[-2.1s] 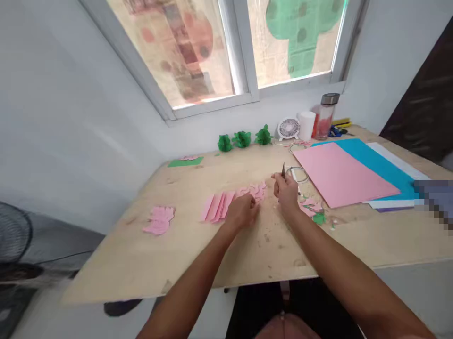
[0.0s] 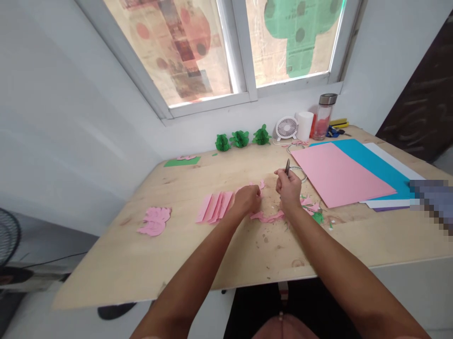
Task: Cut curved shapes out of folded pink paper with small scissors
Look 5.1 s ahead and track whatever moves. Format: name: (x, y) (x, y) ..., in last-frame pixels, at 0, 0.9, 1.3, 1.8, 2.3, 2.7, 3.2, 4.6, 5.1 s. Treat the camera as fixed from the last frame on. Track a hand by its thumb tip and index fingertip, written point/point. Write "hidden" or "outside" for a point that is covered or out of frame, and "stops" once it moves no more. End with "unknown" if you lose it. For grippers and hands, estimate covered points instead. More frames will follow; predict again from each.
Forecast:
small dark scissors: (287, 169) (297, 165) (291, 166) (292, 162) (311, 170) (305, 181) (289, 196) (292, 194) (301, 191)
long curvy pink paper offcut: (268, 217) (268, 217) (268, 217) (268, 215) (278, 214) (341, 222) stops
left hand: (258, 198)/(260, 197) (280, 194)/(283, 193) (254, 211)/(254, 207) (250, 218)/(254, 213) (258, 213)/(262, 214) (264, 216)/(267, 208) (255, 219)/(255, 222) (260, 216)/(259, 209) (257, 219)/(258, 217)
right hand: (278, 170)/(278, 174) (286, 166)/(284, 169) (281, 168)/(280, 171) (282, 165)/(282, 167) (297, 171)/(297, 174) (295, 183)/(293, 187) (281, 196)/(281, 201) (286, 195)/(285, 199) (291, 191)/(289, 195)

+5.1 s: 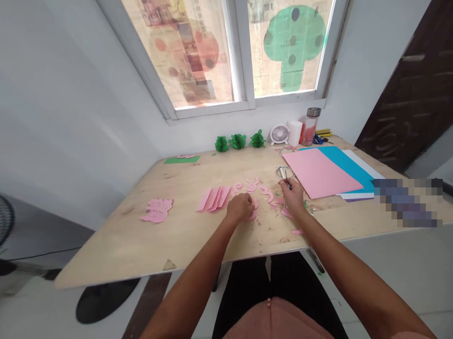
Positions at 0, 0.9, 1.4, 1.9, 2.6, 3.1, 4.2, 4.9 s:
small dark scissors: (287, 183) (290, 178) (290, 180) (286, 181) (282, 180) (259, 182) hidden (259, 186)
left hand: (250, 208)/(251, 207) (252, 207)/(253, 205) (262, 194)/(261, 191) (267, 200)/(268, 200) (234, 183)/(237, 185) (236, 187)/(235, 189) (238, 188)/(237, 188) (235, 186)/(238, 184)
right hand: (280, 183)/(278, 187) (282, 181)/(283, 185) (282, 181)/(281, 185) (278, 182)/(279, 187) (274, 182)/(275, 186) (251, 183)/(253, 189) unknown

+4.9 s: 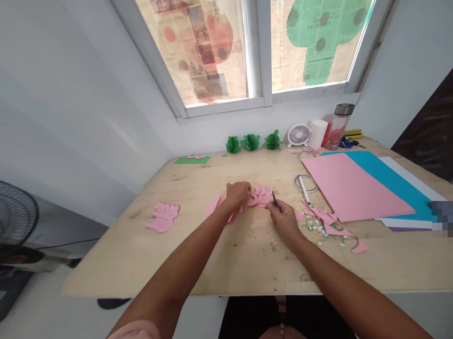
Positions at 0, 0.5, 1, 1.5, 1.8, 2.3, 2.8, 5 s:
small dark scissors: (276, 202) (275, 202) (275, 203) (277, 202) (317, 185) (337, 188) (283, 186) (271, 190)
folded pink paper with drawn curves: (235, 207) (235, 207) (235, 207) (235, 207) (235, 207) (235, 207) (232, 204) (253, 186)
left hand: (247, 196)/(250, 194) (249, 198)/(250, 195) (249, 201)/(250, 202) (242, 187)/(245, 189) (274, 205)/(277, 207) (330, 242)/(336, 231) (228, 210)/(231, 204) (255, 188)/(253, 198)
right hand: (267, 205)/(267, 210) (267, 206)/(266, 211) (267, 206)/(267, 212) (269, 203)/(269, 208) (304, 184)/(301, 187) (325, 183)/(319, 185) (273, 188)/(273, 192) (261, 191)/(267, 198)

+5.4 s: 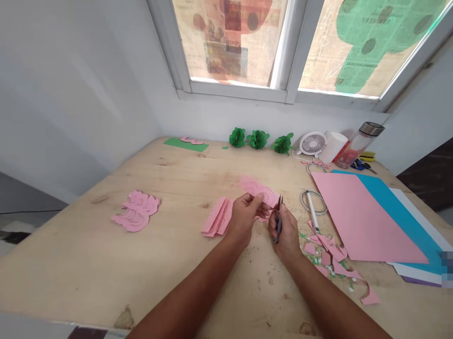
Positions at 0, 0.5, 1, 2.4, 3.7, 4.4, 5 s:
left hand: (265, 195)/(264, 204) (262, 196)/(262, 201) (263, 196)/(266, 203) (264, 198)/(266, 205) (263, 197)/(266, 205) (263, 198)/(266, 204) (267, 199)/(266, 216)
right hand: (281, 206)/(274, 222) (279, 207)/(267, 212) (276, 209)/(266, 217) (278, 207)/(270, 227) (277, 207)/(269, 223) (276, 207)/(265, 214) (273, 208)/(267, 223)

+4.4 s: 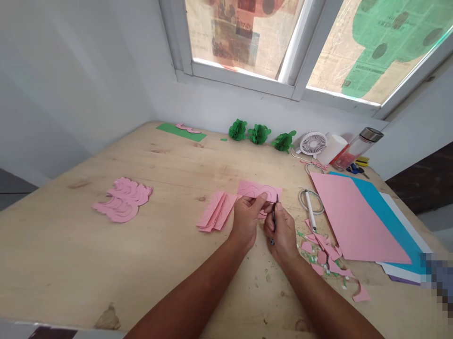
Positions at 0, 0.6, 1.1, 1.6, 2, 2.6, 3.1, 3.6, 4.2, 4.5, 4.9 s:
left hand: (268, 194)/(270, 202) (273, 196)/(270, 214) (276, 199)/(270, 216) (275, 199)/(270, 218) (273, 197)/(268, 210) (274, 198)/(266, 211) stops
right hand: (279, 205)/(266, 211) (276, 206)/(269, 220) (277, 207)/(271, 223) (278, 206)/(268, 220) (277, 207)/(267, 219) stops

